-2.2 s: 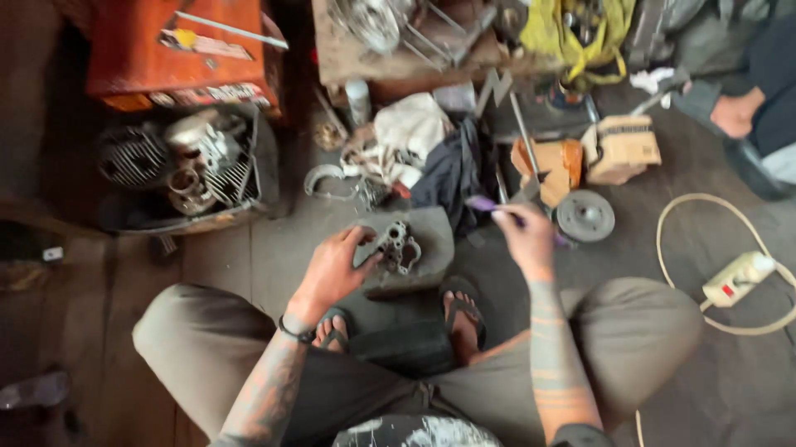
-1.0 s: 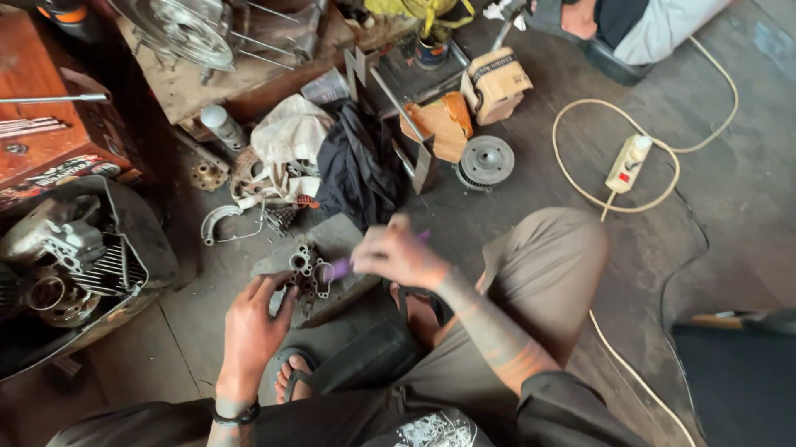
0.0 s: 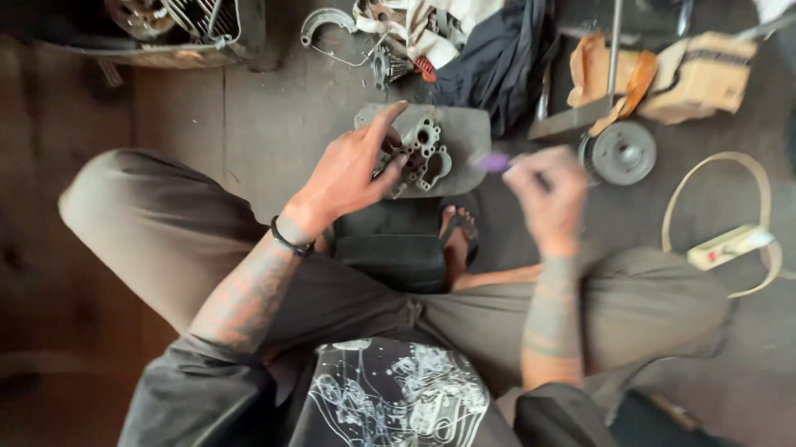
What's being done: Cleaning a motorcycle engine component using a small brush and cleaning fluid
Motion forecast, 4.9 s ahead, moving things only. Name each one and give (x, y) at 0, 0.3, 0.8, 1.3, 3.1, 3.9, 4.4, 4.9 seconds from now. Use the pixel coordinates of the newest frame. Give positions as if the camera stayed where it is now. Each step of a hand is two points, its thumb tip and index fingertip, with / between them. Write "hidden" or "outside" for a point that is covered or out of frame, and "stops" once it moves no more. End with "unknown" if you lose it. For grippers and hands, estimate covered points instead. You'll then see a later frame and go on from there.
purple toothbrush: (520, 171) (536, 160) (552, 172) (487, 165) (647, 220) outside (521, 131) (483, 114)
small gray metal carburetor body: (420, 154) (402, 167) (397, 171) (409, 165) (434, 244) (434, 244) (390, 131) (385, 140)
left hand: (401, 162)/(402, 106) (401, 173)/(400, 116) (421, 212)/(413, 128) (439, 204)/(415, 127) (312, 247)/(306, 241) (318, 207)/(307, 171) (364, 215)/(398, 120) (384, 198)/(407, 135)
right hand: (506, 166)/(514, 173) (523, 156)/(531, 155) (567, 156)/(551, 144) (457, 170)/(463, 167) (622, 217)/(629, 204) (783, 214)/(776, 201) (488, 155)/(484, 144) (447, 148)/(448, 145)

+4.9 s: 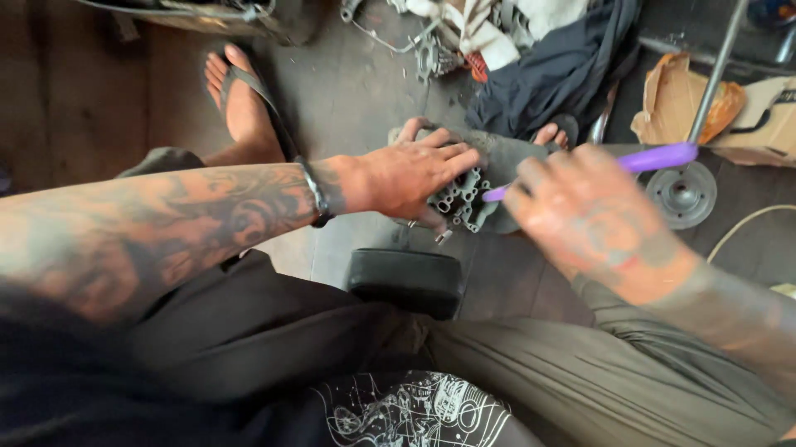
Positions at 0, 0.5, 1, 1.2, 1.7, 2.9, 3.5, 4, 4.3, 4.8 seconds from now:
purple toothbrush: (585, 171) (615, 162) (696, 134) (693, 135) (629, 162) (595, 164) (540, 204) (551, 171) (534, 196) (570, 186)
small gray metal carburetor body: (459, 199) (455, 228) (467, 233) (473, 239) (527, 216) (546, 263) (498, 290) (462, 289) (459, 284) (458, 281)
left hand: (429, 232)/(470, 164) (430, 229)/(469, 169) (456, 253)/(486, 190) (455, 240)/(485, 199) (445, 214)/(486, 173) (434, 196)/(481, 159) (433, 213)/(471, 171) (428, 231)/(476, 187) (433, 236)/(473, 184) (433, 231)/(473, 179)
right hand: (526, 203)/(529, 200) (576, 177)/(571, 183) (638, 152)/(634, 135) (638, 151)/(629, 133) (592, 178)/(577, 171) (550, 178)/(545, 176) (516, 215)/(509, 201) (523, 195)/(529, 181) (503, 219)/(509, 205) (537, 218)/(543, 204)

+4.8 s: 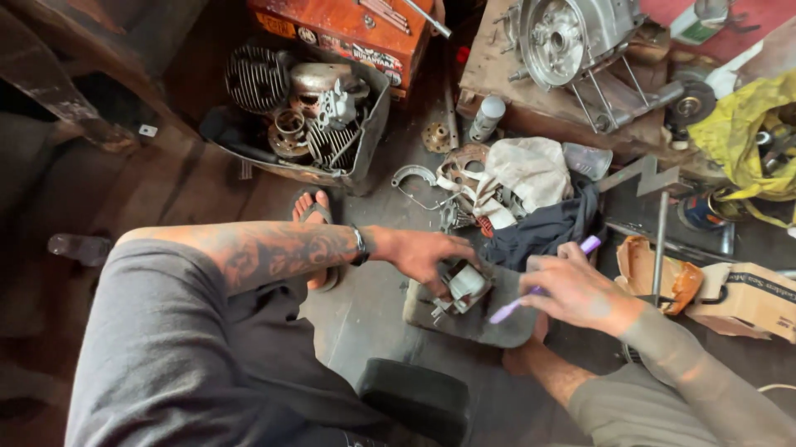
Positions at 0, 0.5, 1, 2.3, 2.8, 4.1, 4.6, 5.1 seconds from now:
purple toothbrush: (545, 281) (522, 283) (558, 262) (516, 289) (560, 261) (539, 287) (531, 278) (531, 279)
right hand: (523, 304)/(527, 294) (500, 299)/(503, 293) (525, 280)/(528, 276) (506, 296)/(499, 292) (530, 271)/(528, 263) (512, 296)/(512, 286) (505, 294)/(508, 291) (518, 284)/(517, 280)

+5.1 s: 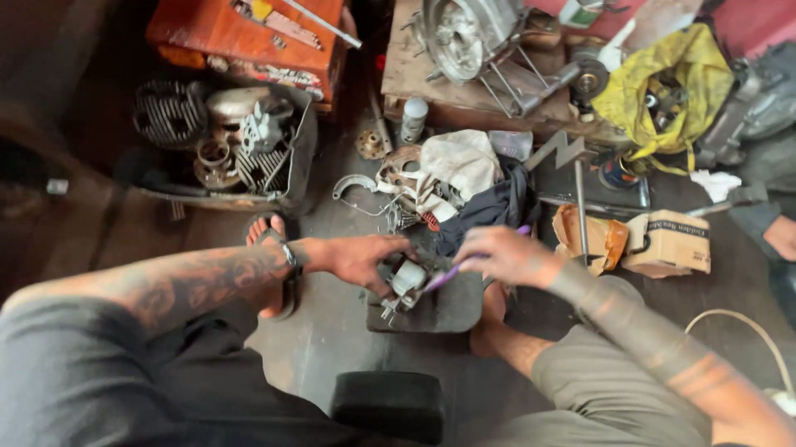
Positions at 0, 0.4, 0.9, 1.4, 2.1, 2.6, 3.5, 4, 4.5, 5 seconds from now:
purple toothbrush: (475, 260) (486, 245) (494, 228) (445, 278) (455, 273) (479, 248) (484, 243) (460, 259) (465, 257) (460, 271)
right hand: (464, 266)/(464, 263) (469, 257)/(469, 254) (476, 242)/(475, 238) (443, 272)/(440, 270) (449, 272)/(444, 265) (470, 256)/(467, 251) (472, 262)/(464, 248) (459, 269)/(450, 255) (458, 263)/(450, 251) (451, 284)/(442, 277)

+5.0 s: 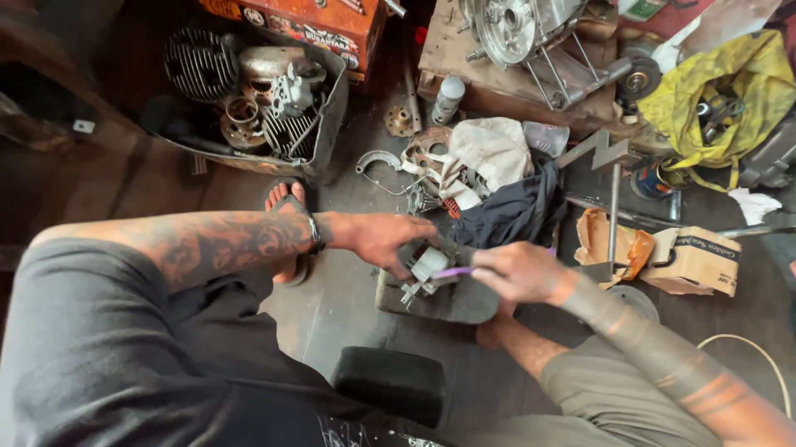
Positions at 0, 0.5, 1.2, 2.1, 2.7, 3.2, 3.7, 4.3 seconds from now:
purple toothbrush: (490, 264) (482, 264) (496, 255) (491, 260) (508, 269) (493, 285) (512, 313) (500, 288)
left hand: (404, 281)/(429, 244) (402, 281)/(427, 243) (403, 279)/(433, 246) (401, 277)/(431, 245) (401, 281)/(432, 248) (406, 287)/(442, 252) stops
right hand: (479, 276)/(470, 268) (467, 280)/(465, 277) (497, 262)/(491, 257) (479, 269)/(477, 264) (496, 268)/(494, 265) (489, 290)/(497, 282) (507, 320)/(512, 300) (495, 298)/(498, 277)

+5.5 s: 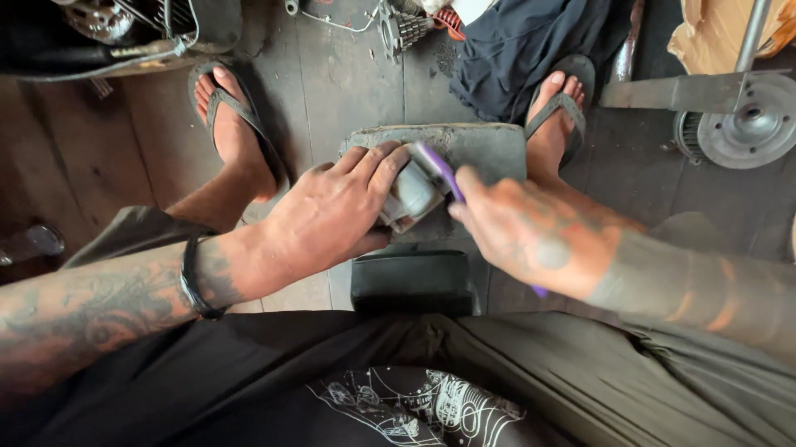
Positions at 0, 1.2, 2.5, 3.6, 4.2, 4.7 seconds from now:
purple toothbrush: (475, 214) (742, 407) (650, 212) (553, 187) (465, 181) (552, 119)
small gray metal carburetor body: (412, 191) (384, 173) (394, 232) (375, 176) (367, 187) (392, 196)
left hand: (382, 235)/(396, 143) (400, 208)/(374, 126) (399, 249)/(414, 235) (358, 194)/(366, 145) (384, 272)/(337, 133) (385, 255)/(368, 131)
right hand: (472, 209)/(473, 183) (729, 409)/(736, 394) (637, 198)/(634, 186) (500, 206)/(490, 163) (417, 200)/(437, 187) (477, 144)/(506, 128)

